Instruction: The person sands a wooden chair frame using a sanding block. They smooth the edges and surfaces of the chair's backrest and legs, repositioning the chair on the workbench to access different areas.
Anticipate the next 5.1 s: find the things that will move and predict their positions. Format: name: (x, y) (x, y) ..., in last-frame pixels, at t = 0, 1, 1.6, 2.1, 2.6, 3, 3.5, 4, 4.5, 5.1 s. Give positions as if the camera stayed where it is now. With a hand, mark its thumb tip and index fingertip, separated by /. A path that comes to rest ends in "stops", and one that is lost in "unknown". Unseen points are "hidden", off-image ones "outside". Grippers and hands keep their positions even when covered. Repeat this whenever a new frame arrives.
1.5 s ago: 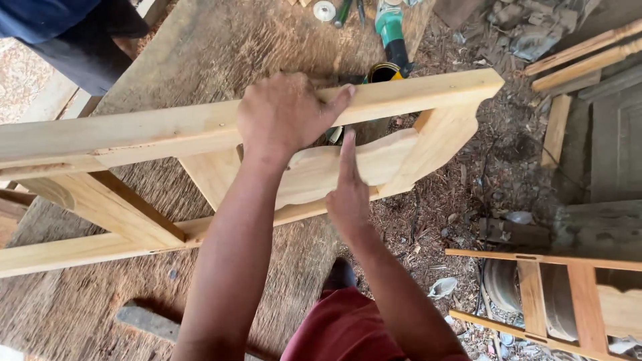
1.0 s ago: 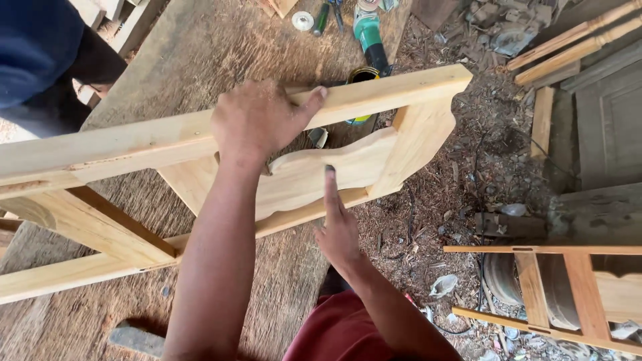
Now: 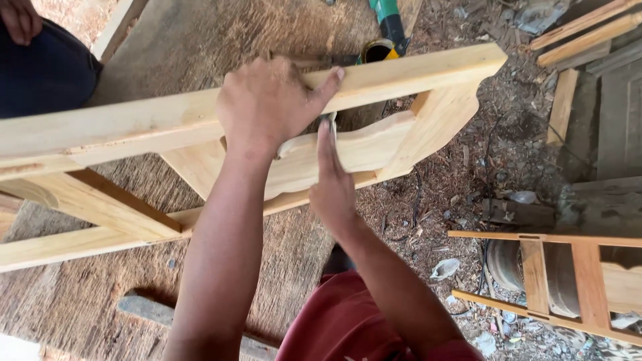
pale wooden chair back frame: (196, 167) (199, 170) (198, 176) (214, 179) (307, 194) (300, 199) (329, 142) (319, 47) (288, 30) (314, 14)
small gray sanding block: (332, 135) (323, 147) (336, 153) (354, 134) (505, 254) (613, 194) (533, 98) (529, 109) (393, 69) (402, 55)
left hand: (346, 72)/(309, 68) (346, 75)/(308, 77) (349, 77)/(316, 72) (359, 93)/(295, 127) (363, 145)/(315, 108) (310, 171)/(260, 141) (345, 119)/(298, 76) (340, 26)/outside outside outside
right hand: (330, 179)/(327, 127) (324, 193)/(317, 130) (321, 205)/(335, 139) (355, 185)/(356, 123) (511, 242)/(494, 229) (598, 202)/(629, 171) (522, 102)/(554, 81) (522, 110)/(566, 85) (387, 92)/(389, 63) (393, 98)/(415, 41)

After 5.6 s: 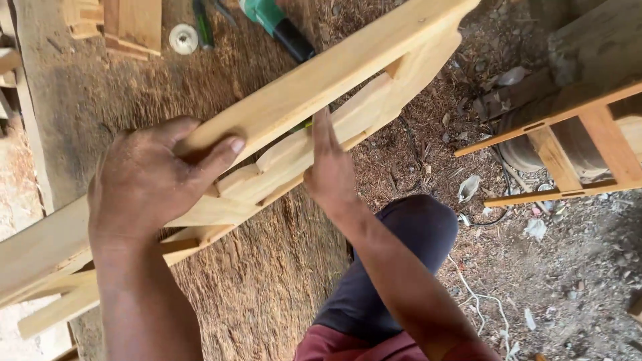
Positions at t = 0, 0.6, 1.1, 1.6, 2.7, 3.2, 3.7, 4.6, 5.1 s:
pale wooden chair back frame: (213, 211) (196, 181) (180, 181) (155, 226) (173, 210) (177, 200) (195, 199) (205, 227) (216, 212)
small gray sanding block: (315, 128) (301, 101) (283, 127) (293, 109) (316, 113) (293, 124) hidden hidden hidden
left hand: (241, 143)/(204, 164) (207, 98)/(191, 108) (196, 92)/(188, 100) (180, 131)/(172, 119) (211, 115)/(181, 122) (210, 114)/(178, 128) (230, 150)/(177, 149) (235, 154)/(187, 165) unknown
right hand: (326, 163)/(321, 109) (305, 137)/(296, 94) (274, 157)/(278, 131) (302, 153)/(292, 95) (309, 158)/(306, 92) (305, 176)/(283, 119) (332, 161)/(307, 136) (323, 169)/(310, 128) unknown

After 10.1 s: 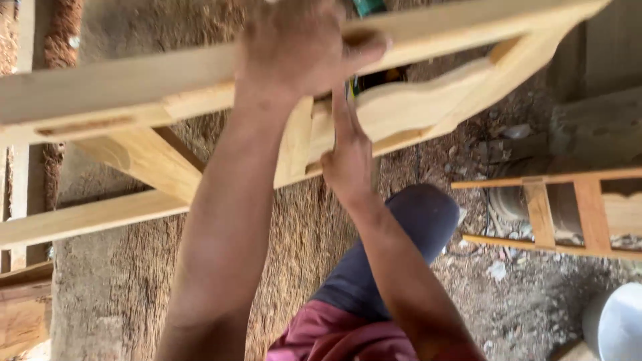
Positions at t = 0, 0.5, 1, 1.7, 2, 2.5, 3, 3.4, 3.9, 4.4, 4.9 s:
pale wooden chair back frame: (294, 145) (292, 139) (286, 141) (288, 147) (285, 138) (287, 133) (292, 135) (289, 132) (288, 131) (288, 132) (292, 139)
small gray sanding block: (347, 100) (351, 116) (336, 82) (336, 112) (361, 105) (348, 80) (355, 95) (357, 114) (351, 83) (354, 121) (354, 90)
left hand: (388, 35)/(321, 48) (386, 29)/(335, 31) (377, 16)/(316, 38) (370, 43)/(322, 41) (368, 35)/(321, 33) (379, 19)/(314, 44) (382, 18)/(318, 12) (378, 13)/(323, 18) (378, 14)/(322, 26) (378, 14)/(326, 25) (389, 31)/(334, 21)
right hand: (338, 155)/(342, 92) (342, 156)/(349, 95) (332, 137)/(334, 67) (343, 128)/(335, 67) (353, 149)/(344, 85) (352, 133)/(339, 72) (361, 140)/(351, 87) (363, 137)/(348, 98) (350, 114)/(339, 73) (361, 141)/(346, 110) (365, 121)/(342, 79)

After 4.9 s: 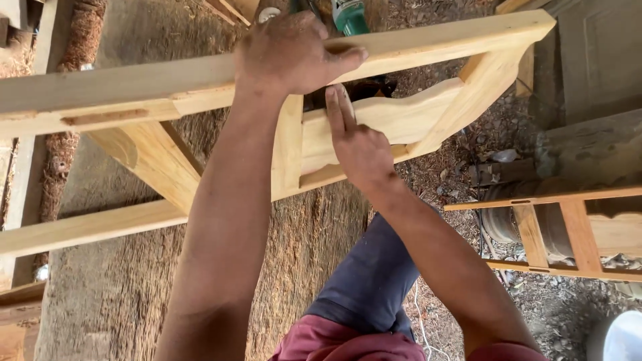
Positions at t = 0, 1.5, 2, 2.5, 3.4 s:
pale wooden chair back frame: (287, 145) (297, 172) (292, 161) (291, 159) (284, 165)
small gray sanding block: (343, 105) (353, 144) (348, 120) (347, 123) (344, 135)
left hand: (369, 52)/(324, 46) (382, 88)/(324, 82) (379, 74)/(321, 73) (374, 67)/(314, 74) (358, 80)/(315, 75)
right hand: (354, 134)/(332, 96) (371, 172)/(342, 126) (357, 153)/(341, 112) (343, 140)/(339, 120) (355, 154)/(331, 121)

